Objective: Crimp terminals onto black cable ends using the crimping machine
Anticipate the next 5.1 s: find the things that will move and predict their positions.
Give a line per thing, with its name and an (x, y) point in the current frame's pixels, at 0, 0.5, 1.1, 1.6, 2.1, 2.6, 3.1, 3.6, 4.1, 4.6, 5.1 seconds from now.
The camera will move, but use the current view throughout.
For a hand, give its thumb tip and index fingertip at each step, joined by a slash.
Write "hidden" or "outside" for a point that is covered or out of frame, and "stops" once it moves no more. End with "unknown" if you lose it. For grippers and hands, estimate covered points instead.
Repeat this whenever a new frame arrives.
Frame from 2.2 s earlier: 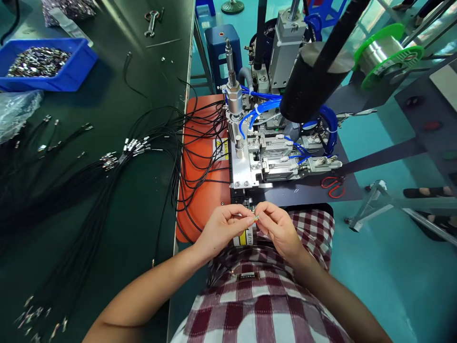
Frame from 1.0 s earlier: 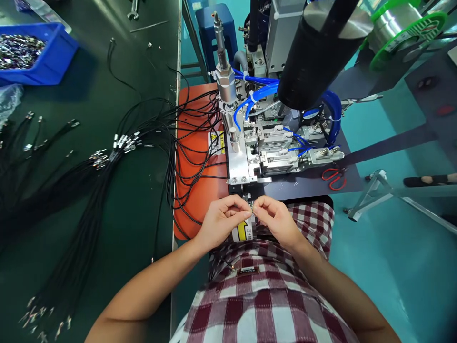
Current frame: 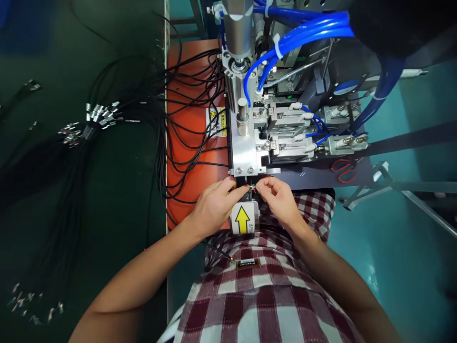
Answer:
left hand: (240, 194)/(248, 188) (240, 194)/(248, 188) (241, 194)/(247, 187) (240, 194)/(247, 187) (240, 194)/(248, 187) (240, 195)/(250, 187) (241, 195)/(251, 186) (240, 195)/(250, 187) (237, 194)/(248, 188) (238, 194)/(248, 188) (252, 205)/(256, 203)
right hand: (256, 183)/(258, 190) (256, 184)/(259, 190) (256, 183)/(259, 190) (255, 184)/(256, 192) (260, 183)/(260, 190) (256, 183)/(260, 190) (258, 185)/(259, 191) (261, 185)/(258, 190) (257, 185)/(258, 191) (258, 185)/(258, 190) (260, 199)/(261, 205)

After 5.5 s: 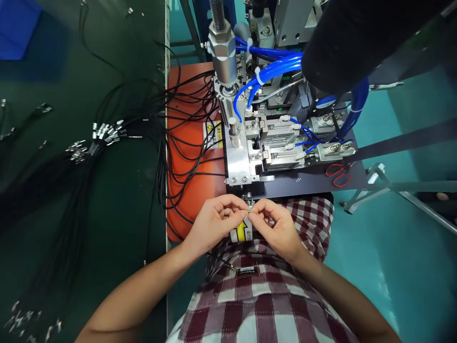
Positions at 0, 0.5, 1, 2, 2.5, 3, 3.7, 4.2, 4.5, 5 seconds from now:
left hand: (250, 211)/(248, 211) (250, 212)/(248, 214) (250, 210)/(248, 213) (248, 208)/(246, 213) (249, 216)/(251, 212) (241, 205)/(245, 201) (235, 202)/(244, 195) (237, 203)/(244, 195) (238, 203)/(245, 195) (233, 201)/(241, 196)
right hand: (249, 213)/(252, 219) (252, 210)/(254, 214) (251, 210)/(253, 214) (251, 209)/(250, 210) (254, 207)/(255, 214) (257, 196)/(260, 203) (251, 191)/(254, 198) stops

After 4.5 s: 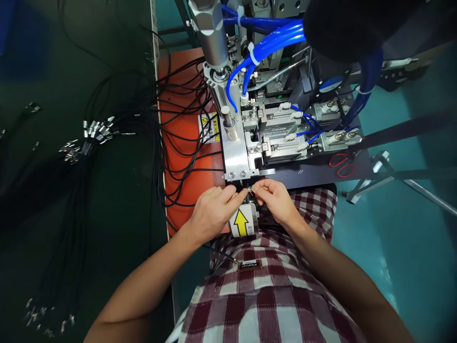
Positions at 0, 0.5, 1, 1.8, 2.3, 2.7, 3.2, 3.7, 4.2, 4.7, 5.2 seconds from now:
right hand: (251, 186)/(254, 192) (252, 186)/(255, 191) (253, 186)/(255, 190) (254, 195)/(254, 199) (257, 191)/(256, 196) (256, 186)/(256, 190) (256, 185)/(254, 188) (257, 187)/(255, 192) (256, 184)/(255, 190) (258, 179)/(255, 192) (255, 183)/(255, 193)

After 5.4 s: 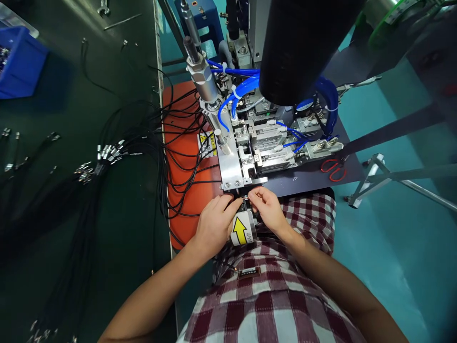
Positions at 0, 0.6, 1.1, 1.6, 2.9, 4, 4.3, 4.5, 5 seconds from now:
black cable with metal terminal: hidden hidden hidden hidden (195, 213) (190, 223) (210, 237) (186, 221) (185, 222)
left hand: (235, 209)/(242, 199) (220, 216)/(227, 200) (215, 224)/(215, 203) (207, 197)/(215, 180) (264, 242)/(270, 232) (175, 163)/(174, 153) (209, 197)/(208, 182) (248, 230)/(253, 219) (260, 221)/(257, 216)
right hand: (248, 192)/(251, 200) (248, 192)/(252, 198) (257, 189)/(252, 197) (283, 195)/(274, 201) (264, 236)/(268, 236) (249, 230)/(251, 230) (244, 223)/(247, 224) (250, 218)/(250, 216) (264, 215)/(261, 210)

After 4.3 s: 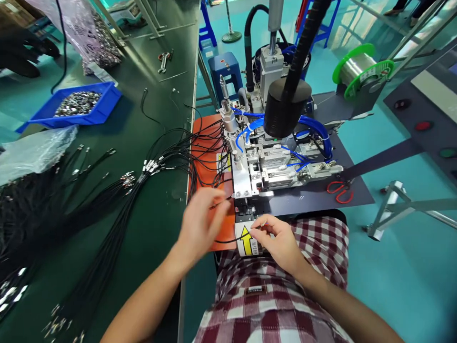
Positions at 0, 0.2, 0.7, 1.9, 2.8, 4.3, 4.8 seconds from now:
black cable with metal terminal: (220, 241) (203, 222) (202, 223) (200, 226) (199, 228) (200, 224) (201, 223)
left hand: (223, 203)/(223, 191) (254, 236)/(259, 227) (264, 227)/(262, 224) (258, 223)/(257, 228) (260, 228)/(259, 234) stops
right hand: (251, 230)/(253, 231) (256, 225)/(256, 225) (268, 224)/(266, 220) (259, 228)/(262, 234) (264, 226)/(266, 231) (263, 226)/(262, 229) (261, 226)/(261, 230)

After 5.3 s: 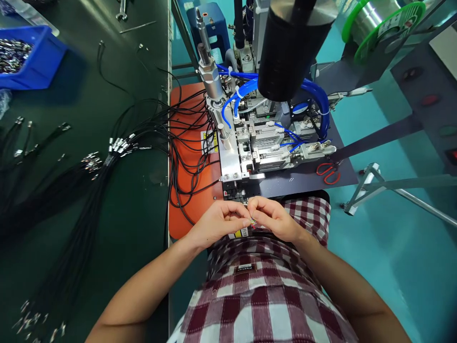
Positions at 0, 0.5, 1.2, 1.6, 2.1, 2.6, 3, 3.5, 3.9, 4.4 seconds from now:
left hand: (254, 221)/(250, 224) (247, 207)/(246, 211) (248, 206)/(246, 208) (232, 197)/(238, 197) (230, 198)/(239, 192) stops
right hand: (252, 212)/(253, 218) (254, 202)/(251, 206) (250, 202)/(253, 213) (250, 191)/(253, 201) (246, 187)/(249, 197) stops

